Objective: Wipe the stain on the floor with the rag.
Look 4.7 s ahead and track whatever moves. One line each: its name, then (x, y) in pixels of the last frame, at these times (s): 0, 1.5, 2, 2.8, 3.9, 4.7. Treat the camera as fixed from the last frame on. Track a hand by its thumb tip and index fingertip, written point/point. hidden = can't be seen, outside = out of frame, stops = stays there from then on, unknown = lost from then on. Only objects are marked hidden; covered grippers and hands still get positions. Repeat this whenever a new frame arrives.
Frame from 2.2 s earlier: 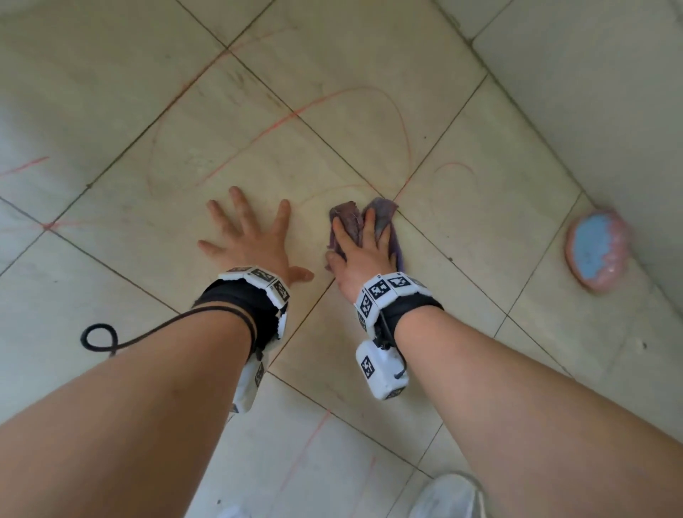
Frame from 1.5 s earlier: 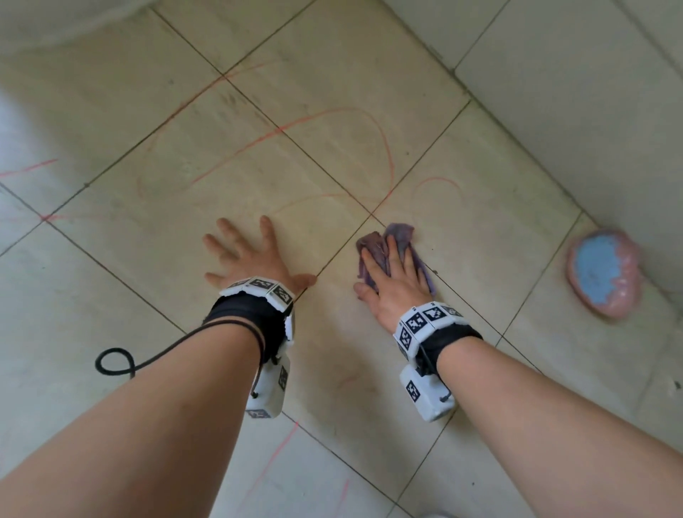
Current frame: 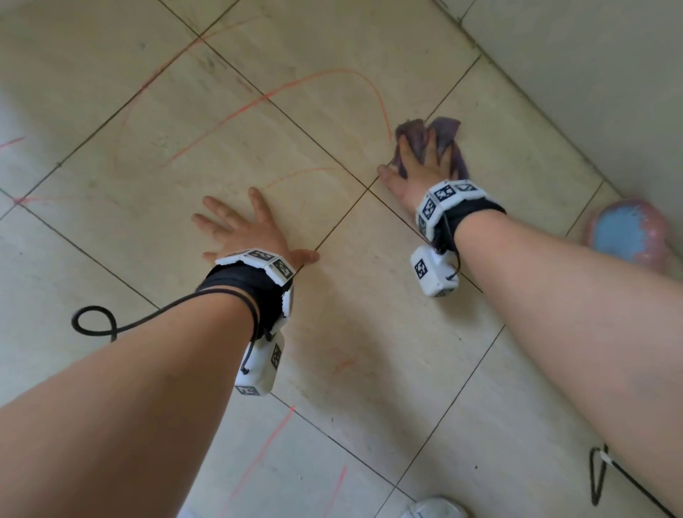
purple rag: (430, 151) (303, 200) (254, 179) (324, 180) (323, 124) (339, 94)
left hand: (318, 254)/(249, 186) (269, 268)/(198, 211) (247, 274)/(174, 222) (263, 263)/(185, 200) (280, 237)/(207, 161) (281, 236)/(206, 161)
right hand: (378, 169)/(401, 137) (267, 245)/(268, 198) (211, 219)/(218, 184) (292, 220)/(295, 177) (277, 161)/(292, 121) (296, 124)/(312, 91)

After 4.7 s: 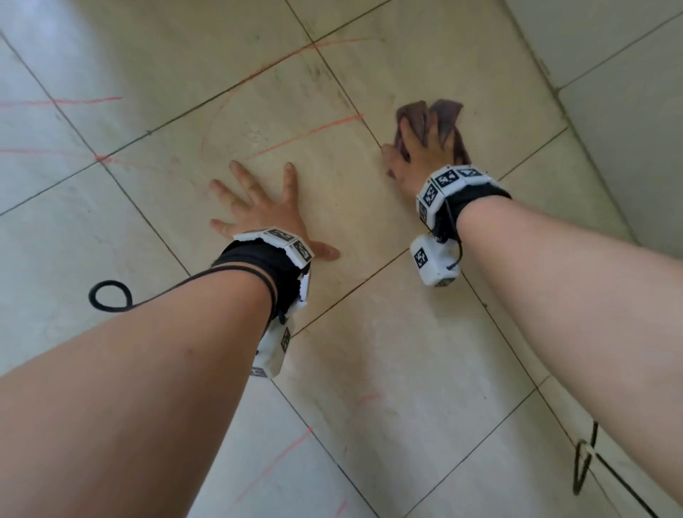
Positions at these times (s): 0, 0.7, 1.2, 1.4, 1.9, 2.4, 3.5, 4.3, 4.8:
purple rag: (430, 131) (392, 123) (370, 169) (370, 172) (367, 138) (357, 180) (243, 267) (367, 231) (338, 271)
left hand: (340, 254)/(287, 163) (340, 254)/(287, 163) (340, 256)/(286, 165) (321, 257)/(273, 175) (262, 268)/(203, 197) (263, 269)/(202, 196) (178, 279)/(123, 229) (185, 273)/(129, 230) (241, 262)/(191, 211)
right hand: (382, 149)/(402, 120) (345, 142)/(361, 114) (336, 192)/(338, 157) (339, 197)/(340, 160) (326, 164)/(342, 128) (327, 211)/(322, 175) (213, 319)/(199, 278) (338, 268)/(333, 226) (310, 313)/(303, 269)

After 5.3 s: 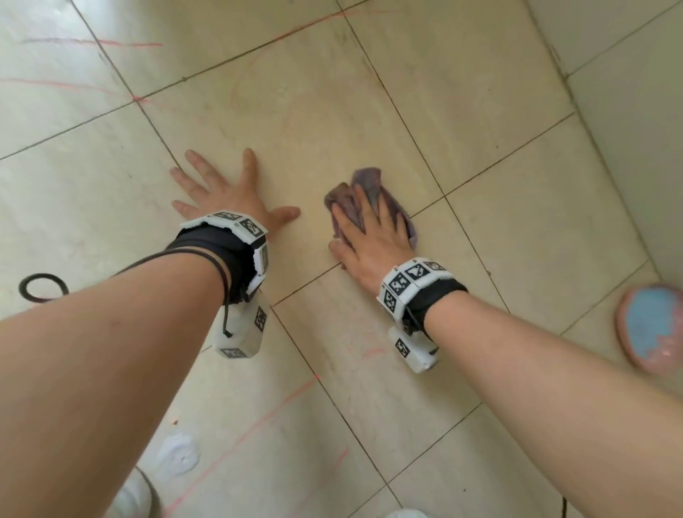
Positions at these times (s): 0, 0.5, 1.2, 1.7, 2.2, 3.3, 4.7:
purple rag: (367, 207) (365, 194) (375, 117) (308, 94) (291, 98) (242, 78) (360, 76)
left hand: (300, 209)/(246, 151) (301, 203)/(247, 144) (311, 192)/(250, 130) (314, 189)/(255, 126) (233, 212)/(163, 147) (234, 210)/(166, 144) (310, 162)/(261, 93)
right hand: (331, 241)/(333, 201) (323, 226)/(332, 187) (330, 135)/(344, 109) (270, 124)/(273, 96) (246, 128)/(255, 96) (203, 110)/(205, 84) (314, 100)/(327, 70)

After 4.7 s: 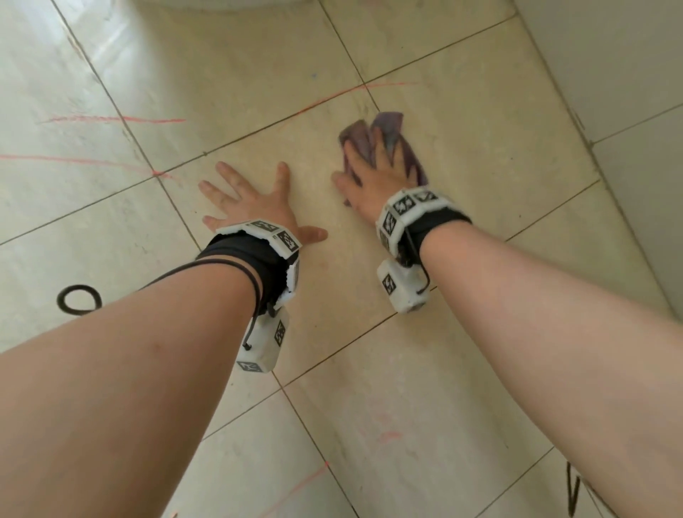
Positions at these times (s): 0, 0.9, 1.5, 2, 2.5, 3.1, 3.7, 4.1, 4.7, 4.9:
purple rag: (381, 150) (404, 112) (370, 107) (364, 127) (337, 112) (286, 173) (179, 183) (195, 111) (187, 119) (163, 172)
left hand: (327, 232)/(281, 162) (330, 228)/(281, 160) (331, 224)/(279, 158) (328, 228)/(280, 160) (274, 250)/(236, 188) (214, 268)/(150, 209) (180, 260)/(96, 211) stops
right hand: (334, 174)/(348, 140) (358, 129)/(380, 102) (322, 132)/(342, 100) (330, 146)/(334, 119) (285, 138)/(309, 105) (248, 210)/(255, 166) (144, 230)/(142, 194) (154, 148)/(161, 119) (140, 160)/(152, 119) (130, 224)/(126, 185)

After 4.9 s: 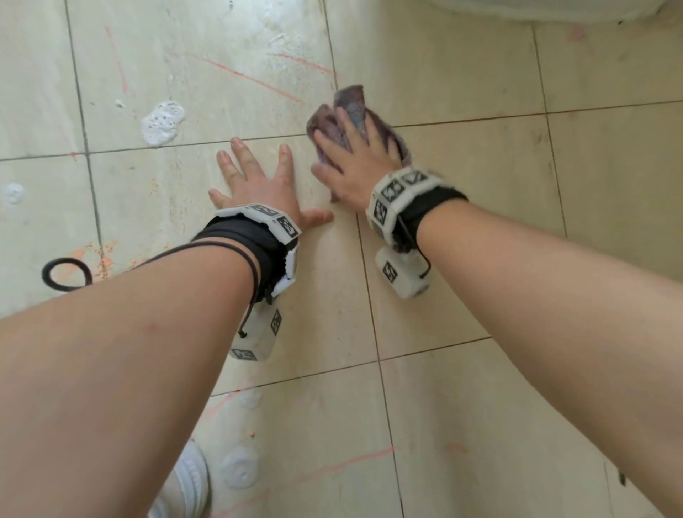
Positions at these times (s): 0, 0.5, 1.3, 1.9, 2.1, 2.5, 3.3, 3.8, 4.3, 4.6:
purple rag: (354, 130) (373, 138) (462, 188) (424, 200) (424, 206) (427, 205) (398, 263) (455, 433) (478, 453) (434, 459)
left hand: (333, 212)/(281, 144) (332, 213)/(280, 144) (333, 215)/(280, 146) (329, 213)/(288, 153) (335, 213)/(295, 148) (339, 212)/(302, 144) (343, 222)/(332, 137) (372, 300)/(391, 232) (398, 355)/(428, 275) (396, 359)/(429, 275)
right hand: (312, 165)/(313, 130) (331, 168)/(332, 138) (418, 213)/(423, 177) (378, 217)/(393, 181) (379, 224)/(393, 186) (376, 223)/(393, 185) (344, 253)/(380, 229) (415, 402)/(450, 391) (440, 412)/(475, 407) (386, 431)/(425, 410)

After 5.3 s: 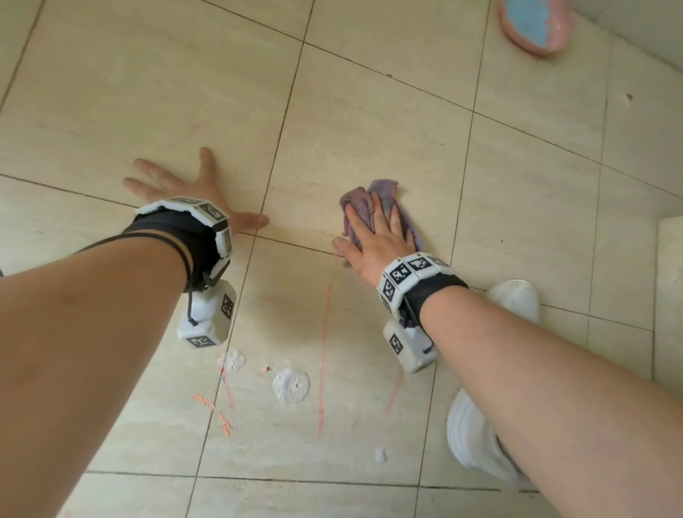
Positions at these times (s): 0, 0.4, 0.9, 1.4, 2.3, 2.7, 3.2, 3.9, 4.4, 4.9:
purple rag: (379, 217) (340, 221) (334, 197) (340, 201) (273, 223) (293, 183) (335, 200) (363, 205) (340, 246) (338, 248)
left hand: (270, 224)/(205, 151) (269, 222)/(204, 152) (263, 221)/(205, 156) (262, 224)/(207, 159) (210, 234)/(149, 173) (212, 233)/(151, 175) (215, 230)/(149, 173) (295, 225)/(250, 172) (298, 240)/(259, 175) (295, 241)/(255, 173)
right hand: (334, 238)/(347, 203) (296, 254)/(305, 211) (285, 226)/(302, 185) (289, 231)/(308, 189) (244, 268)/(235, 228) (250, 216)/(256, 178) (285, 222)/(302, 188) (320, 226)/(334, 190) (296, 268)/(315, 232) (295, 274)/(306, 236)

